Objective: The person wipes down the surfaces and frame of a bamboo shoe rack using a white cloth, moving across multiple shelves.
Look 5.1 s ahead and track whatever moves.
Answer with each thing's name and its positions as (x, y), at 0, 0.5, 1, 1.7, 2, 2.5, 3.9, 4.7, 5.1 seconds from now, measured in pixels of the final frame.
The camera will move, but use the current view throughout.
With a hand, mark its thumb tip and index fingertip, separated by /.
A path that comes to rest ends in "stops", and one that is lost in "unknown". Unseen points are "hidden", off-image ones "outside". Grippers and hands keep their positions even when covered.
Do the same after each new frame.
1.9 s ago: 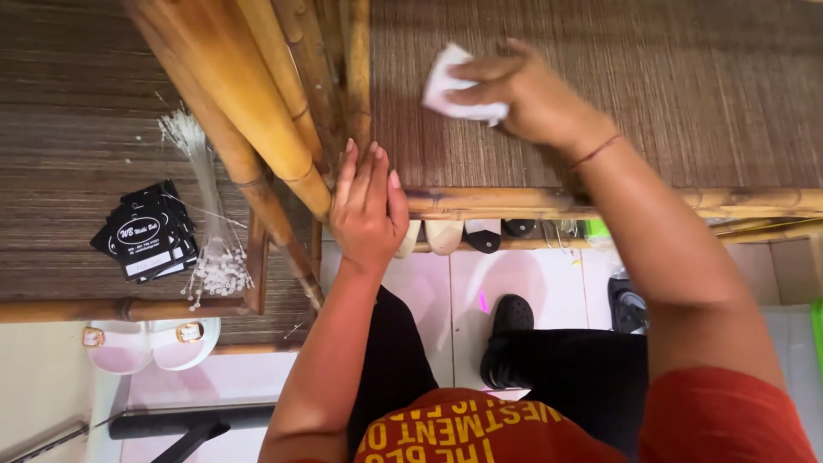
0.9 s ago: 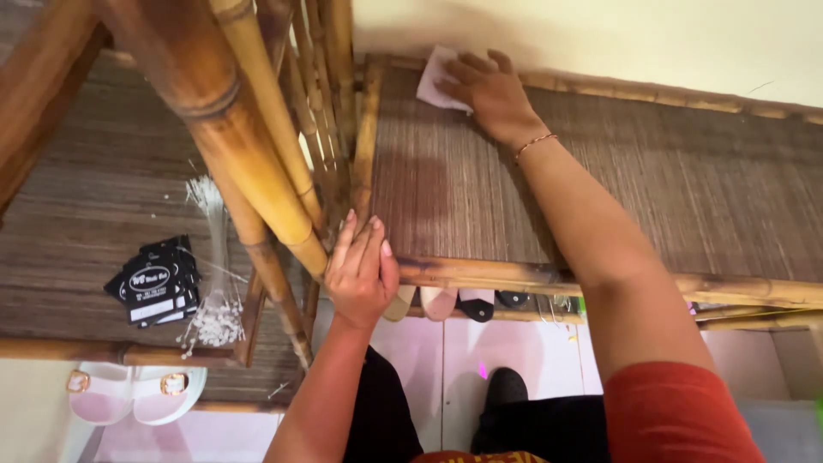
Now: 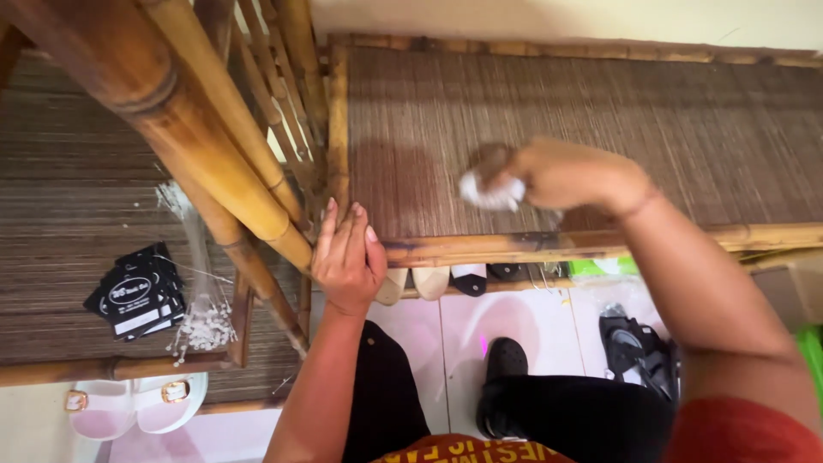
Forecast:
white cloth: (491, 189) (531, 211) (525, 215) (558, 189) (575, 196) (528, 220) (583, 81) (518, 54) (624, 59)
left hand: (363, 225)/(358, 204) (358, 224)/(353, 205) (355, 228)/(352, 208) (551, 225)/(502, 189) (541, 189)/(515, 168) (450, 212)/(423, 193) (504, 193)/(474, 179) (509, 202)/(479, 187) (506, 201)/(476, 187)
right hand: (520, 187)/(478, 195) (570, 243)/(525, 231) (564, 249)/(518, 231) (559, 170)/(535, 174) (568, 188)/(560, 174) (546, 232)/(523, 234) (616, 83)/(580, 81) (516, 63)/(502, 41) (622, 65)/(597, 48)

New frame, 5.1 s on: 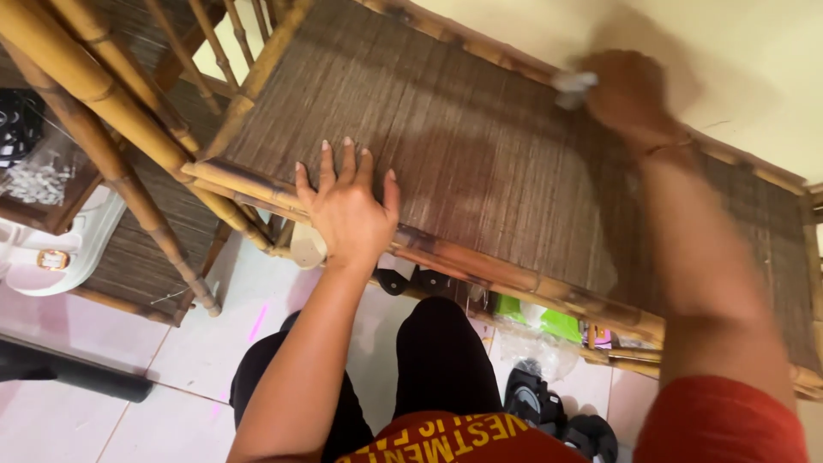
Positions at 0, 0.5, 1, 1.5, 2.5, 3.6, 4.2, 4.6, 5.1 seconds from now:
white cloth: (574, 87) (588, 179) (583, 247) (531, 240) (549, 241) (529, 147) (557, 76) (614, 107) (770, 238)
left hand: (386, 174)/(367, 152) (386, 173)/(365, 154) (384, 171)/(364, 152) (385, 171)/(365, 151) (499, 226)/(479, 191) (490, 230)/(476, 196) (490, 230)/(479, 197) (486, 227)/(475, 195) (494, 226)/(473, 191)
right hand: (570, 93)/(551, 68) (613, 169)/(576, 166) (606, 235)/(564, 240) (547, 291)/(516, 263) (557, 281)/(538, 256) (546, 181)/(513, 158) (554, 82)/(551, 70) (615, 113)/(615, 112) (748, 260)/(745, 233)

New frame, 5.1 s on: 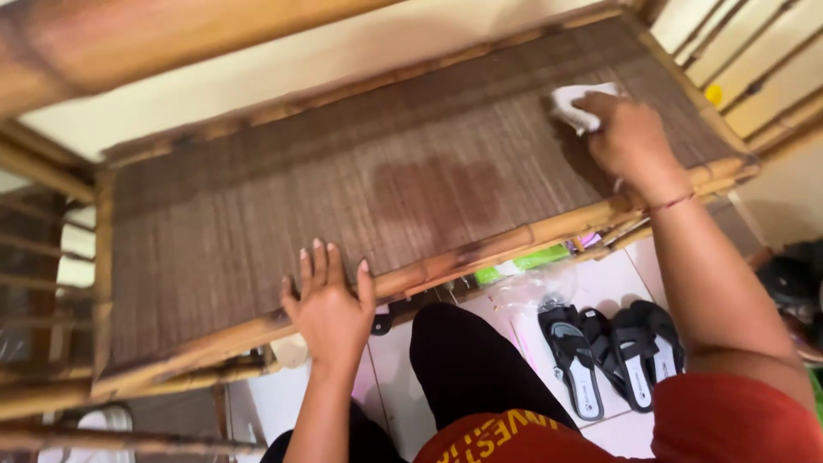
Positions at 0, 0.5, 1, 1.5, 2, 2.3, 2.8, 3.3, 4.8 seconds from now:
white cloth: (581, 105) (535, 232) (582, 181) (585, 123) (583, 162) (491, 150) (468, 155) (506, 145) (480, 70)
left hand: (363, 261)/(331, 245) (424, 252)/(396, 204) (444, 151)/(425, 98) (423, 145)/(399, 94) (574, 158)/(568, 151) (465, 128)/(453, 106) (412, 122)/(410, 97) (495, 182)/(516, 165) (489, 120)/(495, 98)
right hand: (580, 134)/(564, 115) (560, 241)/(532, 245) (604, 211)/(581, 181) (607, 150)/(589, 145) (605, 144)/(597, 140) (582, 235)/(608, 225) (423, 360)/(422, 349) (408, 356)/(406, 346) (408, 363)/(404, 355)

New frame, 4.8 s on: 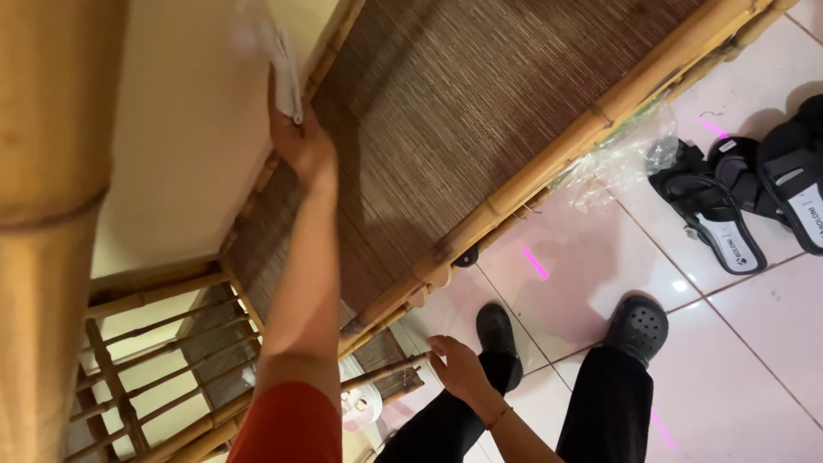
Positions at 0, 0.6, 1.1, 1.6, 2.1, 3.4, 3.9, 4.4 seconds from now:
white cloth: (283, 71) (334, 130) (408, 147) (553, 152) (373, 30) hidden outside outside
left hand: (344, 106)/(331, 74) (356, 170)/(353, 149) (393, 198)/(393, 184) (527, 184)/(530, 156) (373, 60)/(362, 27) outside outside (596, 40)/outside

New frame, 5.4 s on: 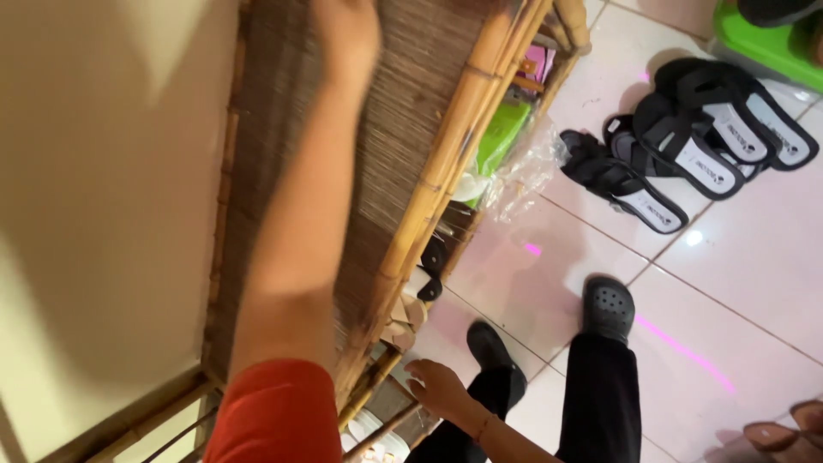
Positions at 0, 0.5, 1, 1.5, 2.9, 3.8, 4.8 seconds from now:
white cloth: (382, 25) (370, 24) (549, 28) hidden (241, 82) hidden (456, 164)
left hand: outside (376, 55)/(359, 7) (523, 47)/(524, 1) unknown
right hand: (409, 381)/(406, 368) (408, 374)/(406, 361) (407, 376)/(404, 363) (411, 381)/(409, 367) (418, 380)/(416, 370) (418, 376)/(417, 368) (540, 435)/(580, 415)

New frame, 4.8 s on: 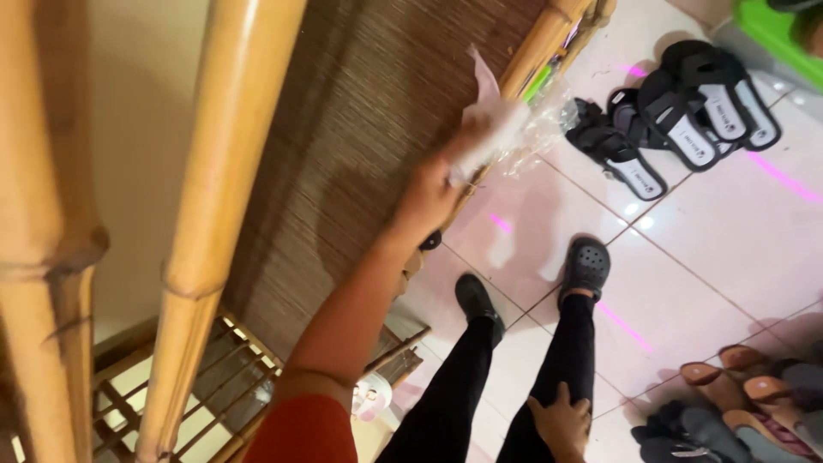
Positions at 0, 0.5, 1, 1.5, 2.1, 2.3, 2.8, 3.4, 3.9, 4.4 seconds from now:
white cloth: (486, 131) (487, 95) (500, 121) (470, 121) (364, 93) (478, 7) outside outside outside outside
left hand: (460, 166)/(464, 126) (452, 131)/(488, 111) (498, 164)/(497, 128) (455, 174)/(452, 140) (354, 85)/(338, 68) (454, 10)/outside outside outside outside outside
right hand: (529, 399)/(567, 383) (535, 402)/(557, 390) (518, 301)/(531, 285) (428, 214)/(468, 177) (420, 210)/(479, 173) (420, 210)/(473, 170) (459, 249)/(484, 214) (575, 379)/(597, 357) (584, 372)/(603, 360) (595, 377)/(612, 371)

